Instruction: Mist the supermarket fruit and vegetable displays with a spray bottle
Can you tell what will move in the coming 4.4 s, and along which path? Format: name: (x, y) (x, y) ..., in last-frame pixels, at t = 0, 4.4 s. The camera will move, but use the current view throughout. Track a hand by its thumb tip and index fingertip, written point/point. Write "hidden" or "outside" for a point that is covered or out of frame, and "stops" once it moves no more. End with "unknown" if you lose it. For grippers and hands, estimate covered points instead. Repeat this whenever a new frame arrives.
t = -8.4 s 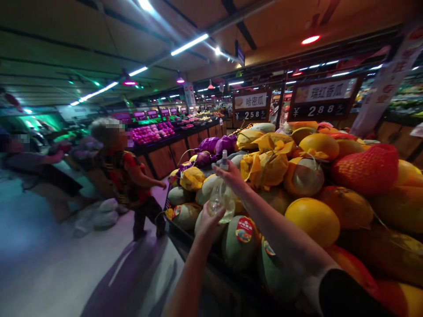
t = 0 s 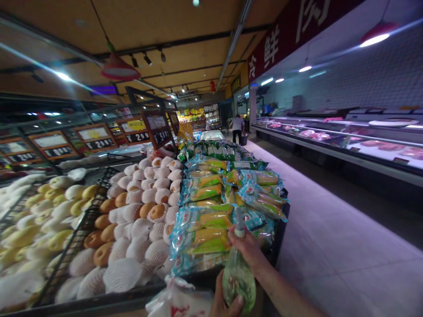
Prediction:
clear spray bottle with yellowish liquid: (239, 269) (265, 242)
left hand: (238, 298)/(234, 268) (225, 233)/(222, 219)
right hand: (228, 232)/(231, 230) (261, 216)/(263, 218)

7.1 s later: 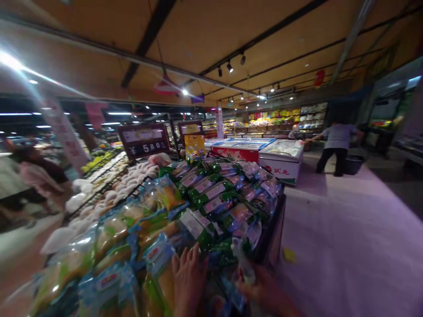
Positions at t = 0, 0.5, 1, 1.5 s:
clear spray bottle with yellowish liquid: (247, 277) (253, 275) (281, 215) (231, 225)
right hand: (244, 273)/(244, 269) (248, 288)/(242, 272) (270, 206)/(269, 208) (231, 235)/(224, 230)

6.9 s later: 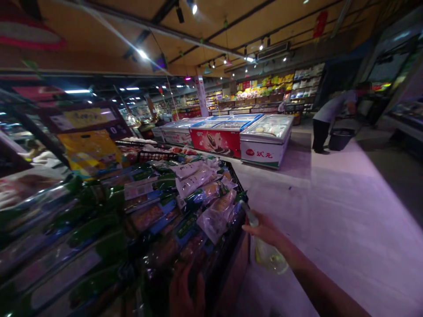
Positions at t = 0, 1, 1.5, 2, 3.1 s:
clear spray bottle with yellowish liquid: (264, 244) (312, 220) (274, 210) (264, 182) (232, 170)
left hand: (197, 275)/(189, 266) (205, 253)/(190, 245) unknown
right hand: (243, 228)/(246, 224) (294, 206)/(293, 204) (265, 212)/(260, 207) (251, 177)/(250, 177) (226, 173)/(220, 173)

